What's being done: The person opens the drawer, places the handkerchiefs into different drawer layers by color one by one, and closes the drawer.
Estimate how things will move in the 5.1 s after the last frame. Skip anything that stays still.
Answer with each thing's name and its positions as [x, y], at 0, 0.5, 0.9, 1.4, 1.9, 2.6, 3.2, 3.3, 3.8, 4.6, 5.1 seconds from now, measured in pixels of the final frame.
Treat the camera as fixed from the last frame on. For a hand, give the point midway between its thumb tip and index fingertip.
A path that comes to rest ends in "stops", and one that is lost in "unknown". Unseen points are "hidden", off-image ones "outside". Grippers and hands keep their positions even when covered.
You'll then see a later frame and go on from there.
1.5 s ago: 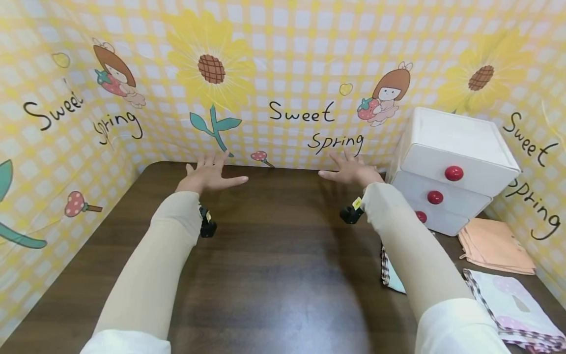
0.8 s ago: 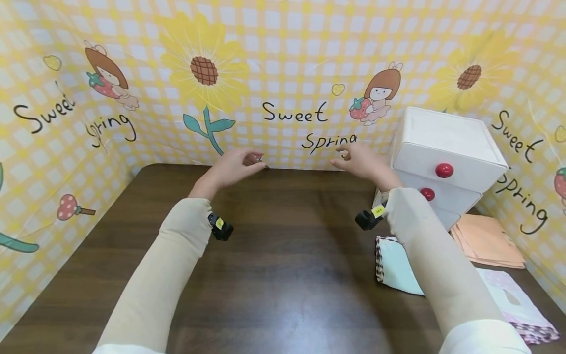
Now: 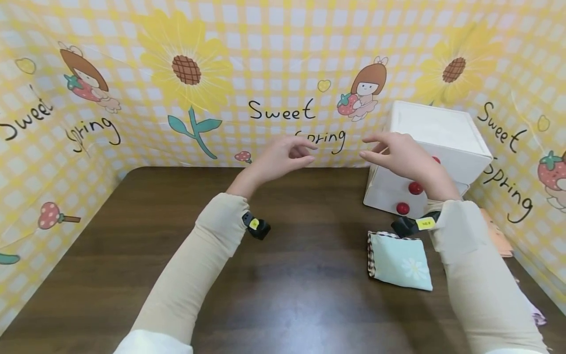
white plastic drawer with red knob: [444, 161] [444, 161] [444, 161] [444, 161] [444, 161] [444, 161] [432, 160] [432, 160] [432, 160] [434, 165] [435, 169]
left hand: [306, 155] [338, 154] [359, 150] [373, 143] [375, 137] [380, 137] stops
right hand: [350, 148] [375, 149] [396, 154] [417, 158] [429, 160] [429, 169] [420, 173] [419, 172] [418, 172] [420, 179] [421, 183]

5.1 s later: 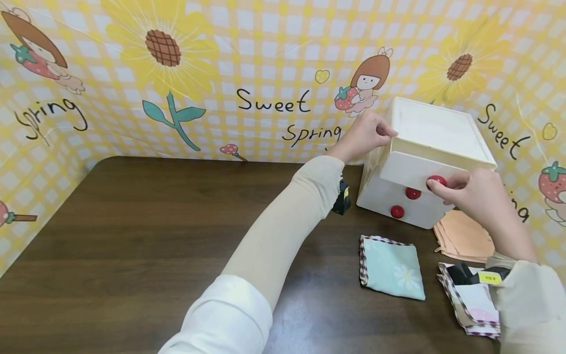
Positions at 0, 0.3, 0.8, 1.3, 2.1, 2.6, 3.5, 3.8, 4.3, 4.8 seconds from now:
white plastic drawer with red knob: [437, 174] [438, 176] [439, 180] [440, 183] [443, 189] [443, 192] stops
right hand: [422, 190] [425, 194] [426, 203] [427, 212] [428, 225] [427, 231] [429, 236] [426, 243] [417, 256] [409, 260]

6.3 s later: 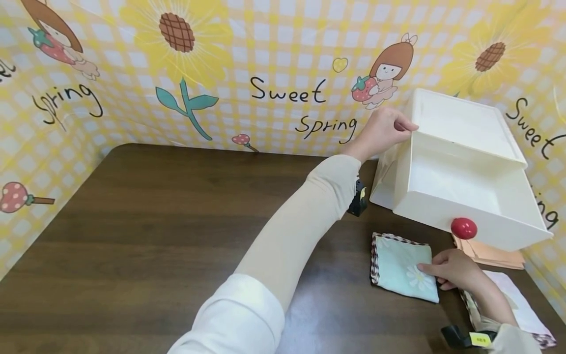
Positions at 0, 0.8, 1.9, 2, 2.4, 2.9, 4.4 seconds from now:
mint green daisy handkerchief: [403, 266] [406, 267] [413, 267] [415, 268] [419, 268] [427, 269] [453, 251]
right hand: [412, 269] [417, 266] [422, 260] [425, 260] [427, 260] [435, 261] [471, 234]

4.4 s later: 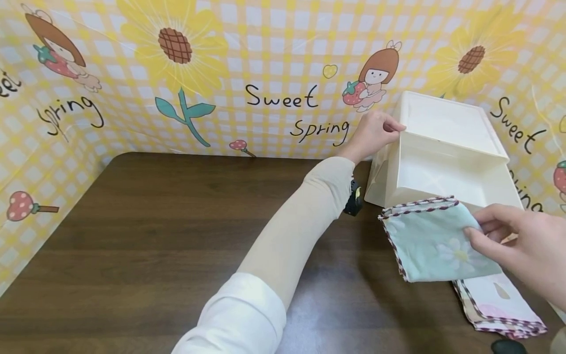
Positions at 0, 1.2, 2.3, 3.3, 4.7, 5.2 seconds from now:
mint green daisy handkerchief: [438, 240] [447, 205] [463, 164] [478, 138] [455, 172] [453, 176]
right hand: [457, 225] [467, 187] [489, 140] [504, 117] [469, 157] [467, 169]

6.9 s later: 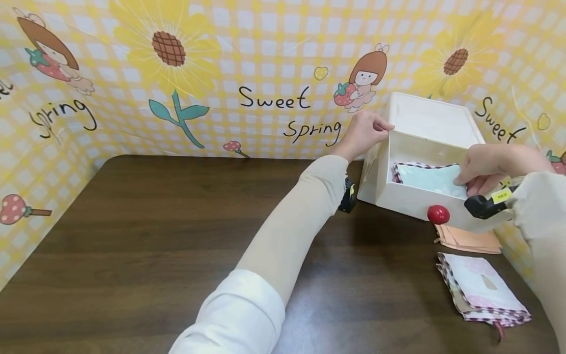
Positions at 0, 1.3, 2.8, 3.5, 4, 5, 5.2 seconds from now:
right hand: [445, 186] [454, 167] [433, 206] [432, 226] [426, 226] [426, 218] [424, 216]

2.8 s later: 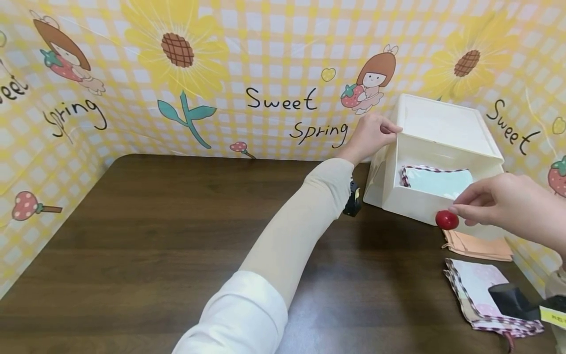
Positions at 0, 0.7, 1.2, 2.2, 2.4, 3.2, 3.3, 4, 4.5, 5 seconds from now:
white plastic drawer with red knob: [448, 198] [448, 198] [448, 198] [450, 194] [449, 191] [447, 188] [447, 187] [446, 184] [445, 181] [445, 179]
right hand: [441, 210] [440, 231] [434, 231] [434, 222] [432, 220] [431, 213] [431, 212] [433, 207] [431, 202] [430, 197]

